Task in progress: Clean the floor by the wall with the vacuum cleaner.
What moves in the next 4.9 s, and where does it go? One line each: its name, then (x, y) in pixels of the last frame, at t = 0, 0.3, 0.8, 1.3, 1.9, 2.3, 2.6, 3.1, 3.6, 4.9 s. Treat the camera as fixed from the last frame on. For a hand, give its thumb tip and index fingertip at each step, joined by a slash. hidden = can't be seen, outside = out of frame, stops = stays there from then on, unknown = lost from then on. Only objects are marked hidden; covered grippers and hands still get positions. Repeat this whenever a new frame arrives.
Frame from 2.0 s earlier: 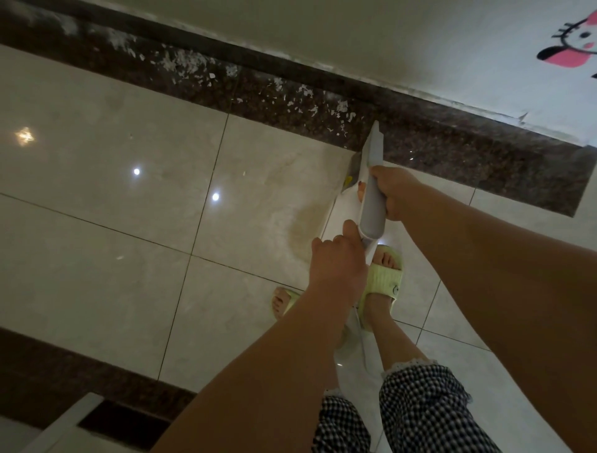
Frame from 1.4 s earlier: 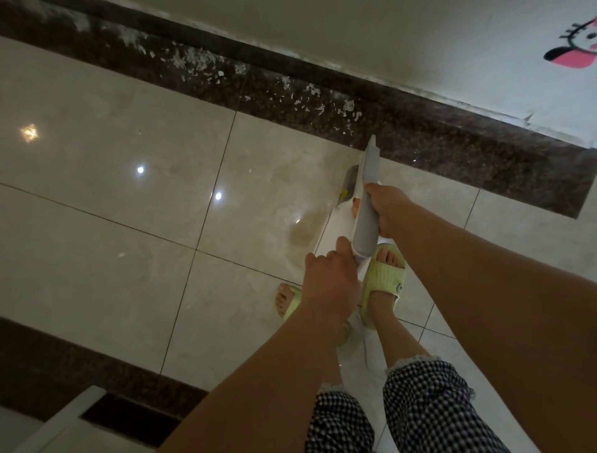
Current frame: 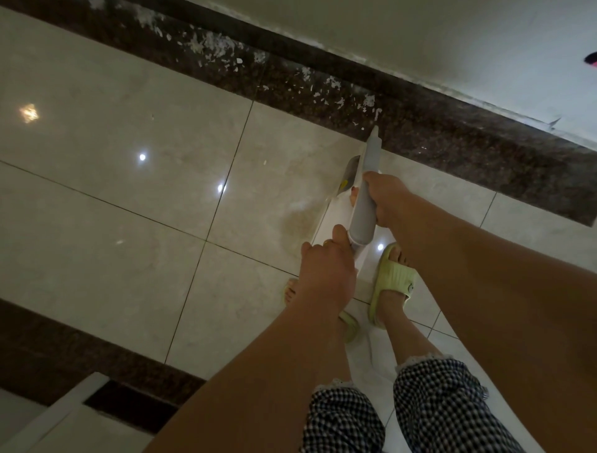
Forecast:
white and grey handheld vacuum cleaner: (352, 205) (355, 198) (367, 180) (371, 170) (357, 197) (347, 202) (348, 194) (352, 174) (355, 163) (334, 175)
left hand: (357, 261)/(340, 230) (360, 253)/(346, 225) (373, 235)/(358, 207) (376, 225)/(363, 197) (362, 249)/(348, 224) (354, 256)/(337, 228) (349, 247)/(337, 221) (357, 229)/(343, 202) (360, 217)/(346, 190) (340, 228)/(323, 204)
right hand: (361, 173)/(363, 182) (363, 165)/(367, 174) (371, 147)/(377, 160) (375, 137)/(383, 149) (364, 163)/(365, 172) (354, 168)/(356, 178) (354, 160)/(356, 170) (354, 140)/(364, 154) (354, 129)/(366, 142) (335, 141)/(347, 153)

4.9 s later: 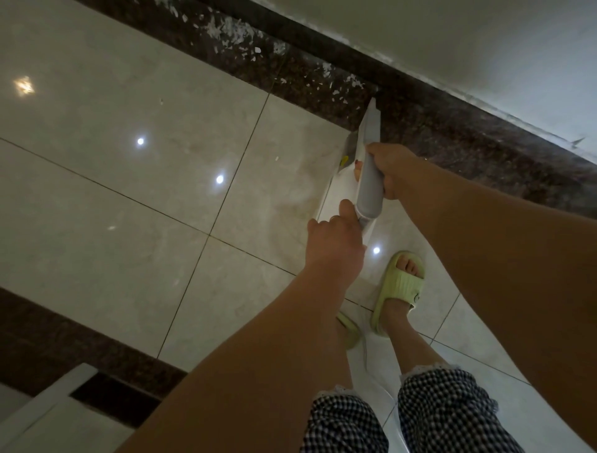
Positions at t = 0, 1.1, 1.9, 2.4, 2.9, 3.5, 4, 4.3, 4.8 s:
white and grey handheld vacuum cleaner: (357, 179) (334, 191) (350, 173) (270, 254) (234, 258) (156, 181) (183, 166) (249, 187) (323, 187)
left hand: (362, 237)/(348, 210) (333, 249)/(319, 221) (352, 230)/(342, 203) (282, 315)/(266, 292) (257, 310)/(234, 294) (201, 212)/(166, 201) (209, 212)/(190, 195) (258, 241)/(245, 218) (317, 240)/(311, 214)
right hand: (359, 144)/(369, 157) (341, 161)/(342, 169) (355, 139)/(362, 151) (271, 220)/(275, 229) (229, 224)/(237, 229) (143, 154)/(145, 161) (174, 133)/(182, 146) (249, 152)/(258, 168) (335, 155)/(335, 167)

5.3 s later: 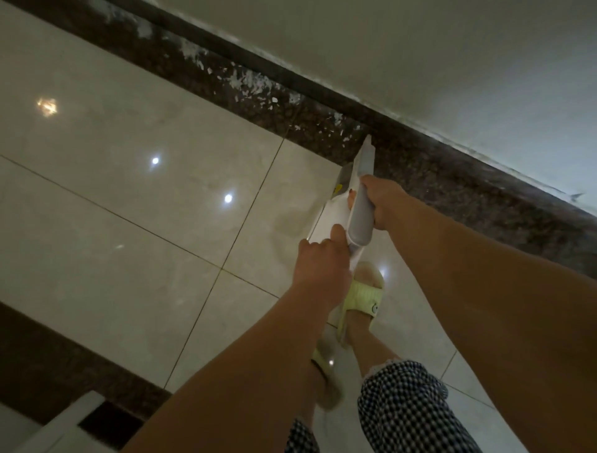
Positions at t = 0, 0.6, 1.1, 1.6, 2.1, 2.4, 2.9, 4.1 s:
white and grey handheld vacuum cleaner: (350, 207) (331, 208) (314, 201) (319, 191) (299, 207) (296, 202) (298, 186) (275, 191)
left hand: (349, 259)/(339, 231) (325, 259)/(318, 230) (300, 252)/(297, 224) (305, 242)/(301, 216) (287, 259)/(282, 232) (283, 252)/(279, 227) (288, 238)/(284, 210) (264, 242)/(257, 218)
right hand: (354, 174)/(361, 185) (343, 178)/(344, 189) (326, 173)/(329, 184) (328, 163)/(341, 174) (312, 178)/(315, 188) (308, 172)/(311, 184) (307, 158)/(312, 170) (287, 161)/(294, 174)

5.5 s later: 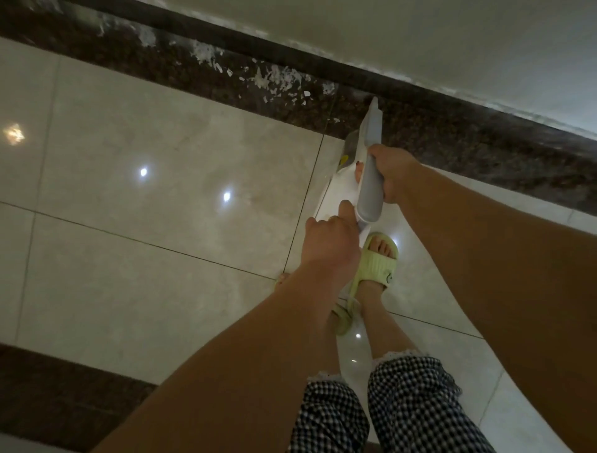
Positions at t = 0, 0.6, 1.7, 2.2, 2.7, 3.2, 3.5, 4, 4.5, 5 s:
white and grey handheld vacuum cleaner: (357, 180) (362, 171) (308, 199) (304, 179) (308, 158) (297, 153) (288, 153) (270, 167) (246, 175) (251, 153)
left hand: (355, 236)/(349, 212) (372, 231)/(360, 204) (305, 257)/(295, 229) (303, 236)/(294, 208) (310, 217)/(298, 186) (300, 213)/(288, 184) (290, 211)/(278, 182) (274, 226)/(260, 197) (244, 232)/(235, 203) (247, 212)/(238, 178)
right hand: (365, 147)/(366, 158) (360, 135)/(365, 150) (315, 165)/(317, 176) (312, 141)/(315, 157) (315, 126)/(318, 142) (299, 119)/(310, 136) (294, 120)/(298, 134) (275, 131)/(278, 145) (254, 140)/(265, 154) (261, 120)/(263, 136)

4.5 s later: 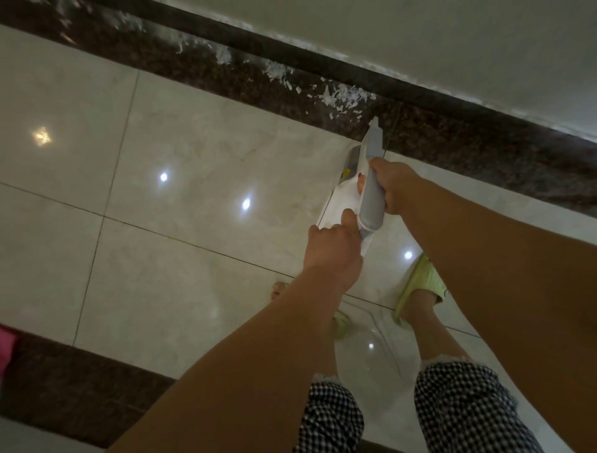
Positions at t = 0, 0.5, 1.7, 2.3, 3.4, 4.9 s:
white and grey handheld vacuum cleaner: (359, 191) (362, 170) (367, 169) (346, 185) (358, 157) (339, 167)
left hand: (358, 246)/(350, 218) (360, 226)/(351, 194) (364, 225)/(359, 199) (349, 241)/(339, 215) (362, 212)/(351, 184) (348, 222)/(332, 193)
right hand: (371, 159)/(371, 172) (370, 140)/(367, 154) (364, 139)/(367, 155) (345, 156)/(349, 170) (357, 129)/(358, 143) (335, 135)/(346, 147)

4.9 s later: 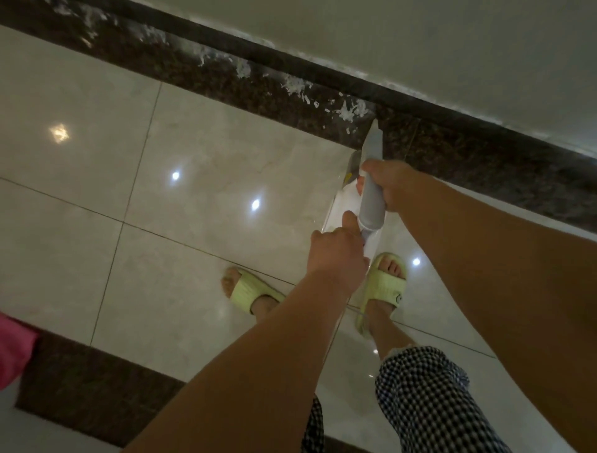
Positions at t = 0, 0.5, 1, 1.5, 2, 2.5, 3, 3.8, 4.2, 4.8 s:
white and grey handheld vacuum cleaner: (359, 193) (353, 180) (351, 175) (345, 183) (323, 199) (300, 194) (298, 177) (313, 161) (298, 180) (296, 181)
left hand: (367, 249)/(352, 221) (358, 236)/(346, 210) (353, 230)/(342, 203) (346, 239)/(335, 211) (323, 256)/(311, 226) (295, 248)/(287, 216) (290, 232)/(284, 197) (302, 215)/(298, 184) (287, 233)/(283, 202) (287, 234)/(280, 204)
right hand: (356, 162)/(366, 172) (357, 151)/(368, 163) (353, 147)/(369, 159) (347, 156)/(354, 170) (324, 170)/(325, 184) (303, 164)/(309, 177) (303, 151)/(310, 163) (318, 132)/(333, 149) (303, 153)/(308, 167) (302, 152)/(311, 166)

